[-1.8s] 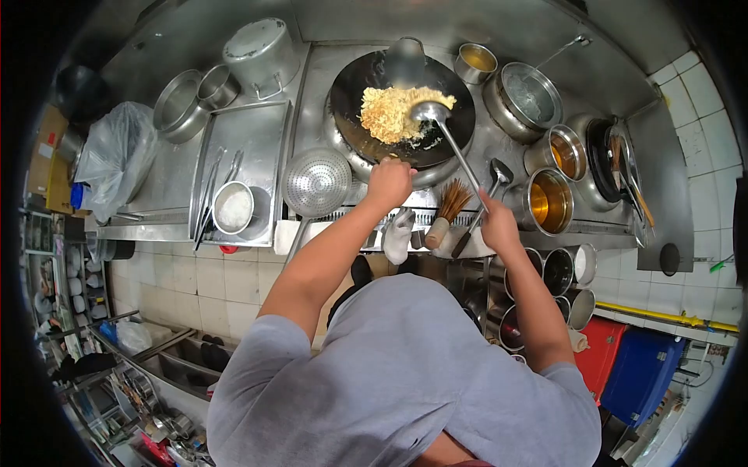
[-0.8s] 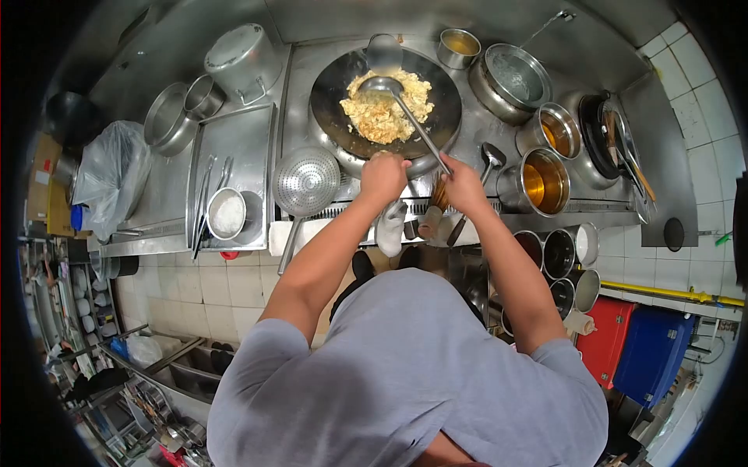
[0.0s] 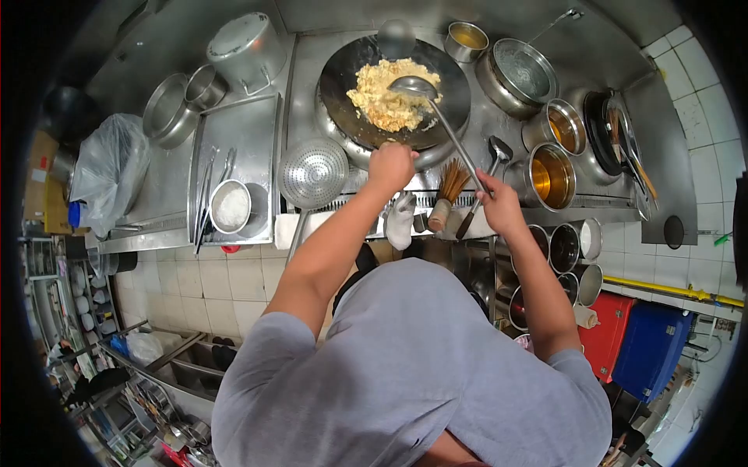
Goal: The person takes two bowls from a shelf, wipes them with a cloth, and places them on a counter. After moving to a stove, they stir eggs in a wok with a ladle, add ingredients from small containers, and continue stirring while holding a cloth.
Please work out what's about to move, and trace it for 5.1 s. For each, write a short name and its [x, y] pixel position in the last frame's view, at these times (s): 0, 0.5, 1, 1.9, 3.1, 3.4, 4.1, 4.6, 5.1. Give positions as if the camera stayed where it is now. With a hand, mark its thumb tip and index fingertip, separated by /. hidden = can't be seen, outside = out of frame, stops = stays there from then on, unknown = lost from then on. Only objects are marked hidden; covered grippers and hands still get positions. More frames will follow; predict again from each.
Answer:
long steel ladle: [448, 128] [427, 105] [449, 129] [441, 162] [565, 233] [572, 215] [474, 115] [479, 95] [471, 136]
left hand: [416, 153]/[405, 158] [397, 202]/[392, 185] [329, 246]/[324, 235] [373, 228]/[367, 217] [426, 207]/[426, 195] [418, 201]/[418, 189] [356, 217]/[351, 206] [383, 205]/[378, 193] [378, 216]/[374, 205]
right hand: [476, 193]/[474, 171] [451, 157]/[452, 138] [480, 190]/[480, 168] [499, 232]/[492, 212] [540, 279]/[556, 264] [539, 283]/[559, 261] [466, 162]/[478, 139] [493, 151]/[493, 120] [495, 213]/[496, 180]

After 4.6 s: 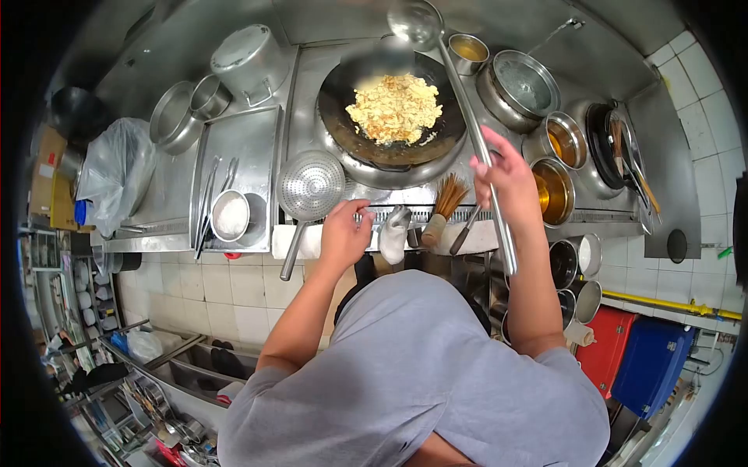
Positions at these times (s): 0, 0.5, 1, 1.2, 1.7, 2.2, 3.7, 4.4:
long steel ladle: [465, 107] [460, 149] [421, 140] [417, 125] [416, 126] [409, 144] [441, 157] [442, 150]
left hand: [371, 217]/[366, 205] [367, 227]/[364, 216] [404, 168]/[400, 168] [403, 168]/[399, 170] [404, 168]/[400, 170] stops
right hand: [479, 165]/[481, 133] [482, 228]/[485, 193] [434, 189]/[437, 161] [423, 175]/[426, 150] [433, 183]/[432, 157] [441, 209]/[436, 182] [463, 222]/[463, 194] [467, 229]/[467, 201]

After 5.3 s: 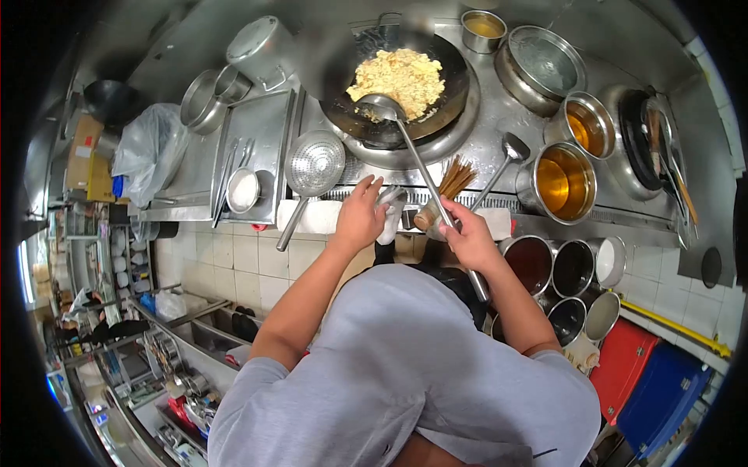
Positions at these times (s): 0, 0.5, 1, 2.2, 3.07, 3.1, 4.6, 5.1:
long steel ladle: [418, 161] [411, 159] [384, 133] [424, 132] [425, 145] stops
left hand: [383, 208]/[378, 181] [350, 226]/[342, 204] [344, 219]/[340, 198] [359, 185]/[360, 164] [393, 148]/[387, 147] stops
right hand: [441, 231]/[439, 203] [423, 222]/[425, 194] [368, 189]/[375, 163] [417, 210]/[420, 188] [460, 247]/[465, 245] [459, 246]/[464, 244] [468, 246]/[465, 245] [465, 247]/[462, 249]

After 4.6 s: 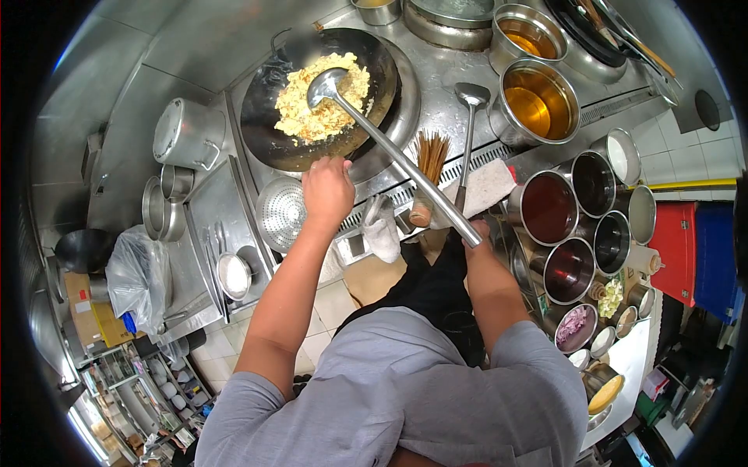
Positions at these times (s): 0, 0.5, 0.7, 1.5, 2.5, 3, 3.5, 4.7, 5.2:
black wok: [319, 99] [319, 99] [319, 99] [319, 99] [320, 97] [317, 103] [291, 143] [260, 164] [248, 182]
long steel ladle: [380, 138] [380, 138] [380, 138] [380, 138] [380, 138] [380, 138] [350, 197] [364, 151] [487, 126]
left hand: [347, 164]/[342, 167] [347, 164]/[342, 168] [347, 164]/[342, 167] [347, 165]/[343, 171] [347, 163]/[342, 170] [350, 168]/[334, 181] [314, 234]/[304, 248] [285, 260]/[271, 275] [309, 265]/[296, 279]
right hand: [477, 216]/[474, 216] [475, 218]/[473, 221] [475, 215]/[471, 218] [471, 217]/[468, 223] [476, 217]/[476, 214] [466, 219]/[461, 219] [430, 258]/[419, 258] [428, 235]/[421, 215] [482, 196]/[488, 183]

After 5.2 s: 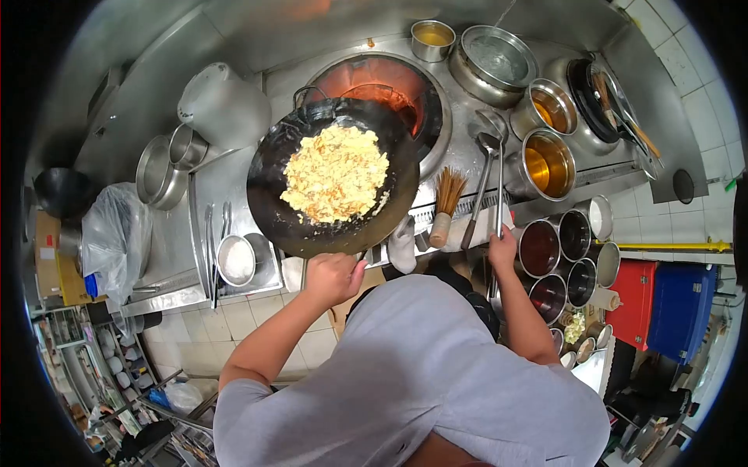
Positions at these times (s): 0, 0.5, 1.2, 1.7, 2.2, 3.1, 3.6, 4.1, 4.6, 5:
black wok: [333, 176] [374, 158] [390, 125] [609, 282] stops
long steel ladle: [500, 175] [509, 173] [547, 220] [603, 274] [583, 331] [576, 331] [574, 334] stops
small metal spoon: hidden hidden hidden hidden hidden [541, 389] [537, 384] [539, 384] [549, 388] [566, 375]
left hand: [365, 263]/[350, 274] [413, 245]/[397, 248] [413, 185]/[400, 182] [593, 313]/[595, 302] [572, 348]/[572, 339] [582, 340]/[577, 334] stops
right hand: [492, 232]/[497, 221] [490, 235]/[491, 226] [512, 284]/[512, 271] [561, 336]/[560, 329] [554, 388]/[555, 391] [538, 398]/[537, 394] [529, 401]/[529, 397] [532, 396]/[533, 392] [541, 406]/[541, 401] [560, 385]/[561, 381]

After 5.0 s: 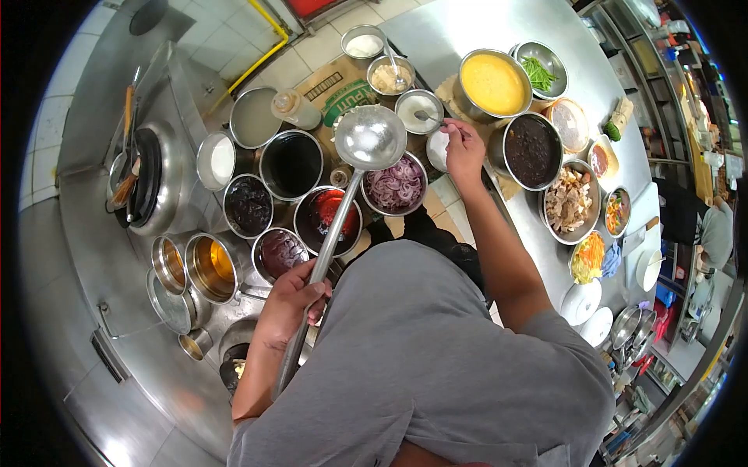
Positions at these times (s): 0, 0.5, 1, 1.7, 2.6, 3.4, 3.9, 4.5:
long steel ladle: [344, 210] [331, 208] [328, 198] [324, 190] [323, 192] [236, 341] [186, 389] [175, 366]
small metal spoon: [431, 118] [423, 123] [425, 116] [395, 72] [406, 84] hidden hidden hidden
left hand: [324, 286]/[330, 261] [318, 289]/[325, 266] [317, 277]/[324, 261] [320, 280]/[323, 254] [327, 275]/[332, 256] [270, 374]/[269, 347] [257, 406]/[256, 389] [371, 422]/[369, 415]
right hand: [449, 127]/[444, 122] [440, 128]/[434, 127] [458, 118]/[452, 116] [404, 81]/[400, 79] [424, 81]/[417, 80] [353, 319]/[341, 304] [208, 386]/[205, 383] [181, 355]/[185, 358]

